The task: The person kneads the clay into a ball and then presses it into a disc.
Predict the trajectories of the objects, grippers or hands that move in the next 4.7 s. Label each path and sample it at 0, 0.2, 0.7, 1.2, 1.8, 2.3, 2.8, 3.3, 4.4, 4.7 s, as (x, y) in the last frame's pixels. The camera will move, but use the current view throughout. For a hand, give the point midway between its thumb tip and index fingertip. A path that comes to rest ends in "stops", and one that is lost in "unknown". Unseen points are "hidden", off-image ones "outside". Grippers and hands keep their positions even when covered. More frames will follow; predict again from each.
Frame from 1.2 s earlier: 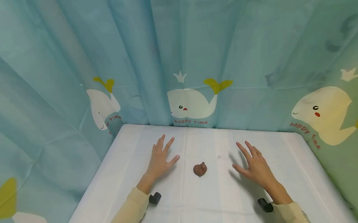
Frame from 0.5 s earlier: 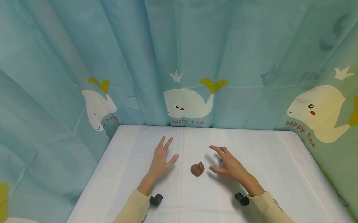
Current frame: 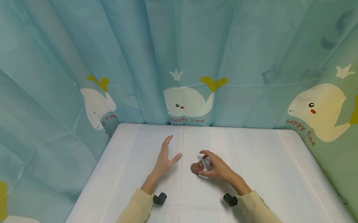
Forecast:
lump of brown clay: (197, 168) (197, 168) (197, 168) (199, 167) (200, 158) (196, 156) (197, 158) (201, 159) (205, 162) (208, 163)
left hand: (176, 145) (177, 145) (179, 145) (181, 145) (188, 137) (194, 135) (193, 134) (196, 136) (200, 136) (204, 138)
right hand: (200, 164) (199, 167) (199, 167) (201, 167) (203, 158) (199, 156) (200, 151) (204, 144) (212, 136) (214, 136)

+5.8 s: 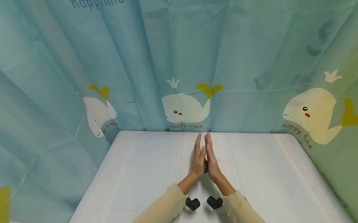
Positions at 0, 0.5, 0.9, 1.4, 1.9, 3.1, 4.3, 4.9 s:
lump of brown clay: (206, 166) (207, 164) (205, 161) (208, 162) (206, 163) (208, 162) (204, 159) (206, 159)
left hand: (202, 141) (203, 139) (200, 134) (204, 140) (201, 136) (203, 136) (197, 133) (201, 135)
right hand: (209, 139) (209, 137) (208, 136) (212, 131) (209, 134) (210, 135) (206, 135) (207, 131)

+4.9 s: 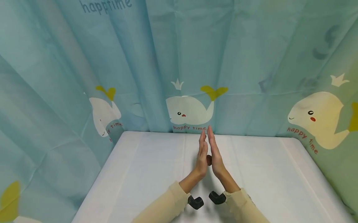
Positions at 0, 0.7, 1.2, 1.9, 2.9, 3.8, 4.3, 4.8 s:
lump of brown clay: (209, 160) (207, 159) (210, 158) (206, 156) (205, 154) (209, 158) (208, 156) (210, 159)
left hand: (204, 136) (201, 132) (205, 133) (200, 128) (200, 126) (204, 133) (204, 130) (206, 134)

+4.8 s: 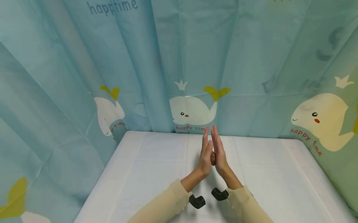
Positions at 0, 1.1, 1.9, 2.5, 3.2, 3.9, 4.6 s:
left hand: (209, 134) (205, 132) (206, 133) (209, 136) (202, 130) (207, 129) (211, 137)

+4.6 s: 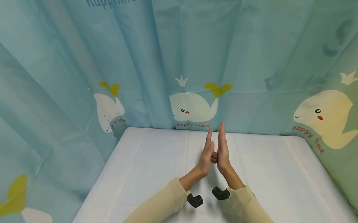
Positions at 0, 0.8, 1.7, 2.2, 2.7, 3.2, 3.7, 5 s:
left hand: (212, 134) (211, 130) (207, 126) (213, 132) (207, 129) (209, 134) (206, 127) (202, 124)
right hand: (224, 128) (221, 129) (217, 130) (226, 126) (214, 130) (217, 128) (214, 132) (214, 134)

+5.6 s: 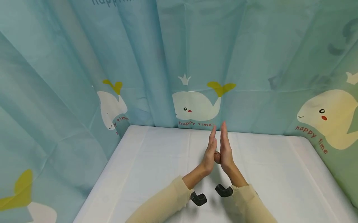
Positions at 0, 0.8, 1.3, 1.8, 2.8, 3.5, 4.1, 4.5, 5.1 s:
left hand: (215, 132) (206, 124) (209, 128) (210, 128) (209, 127) (211, 127) (211, 125) (213, 128) (209, 124)
right hand: (226, 127) (216, 130) (217, 129) (220, 127) (217, 128) (219, 128) (219, 130) (221, 126) (218, 127)

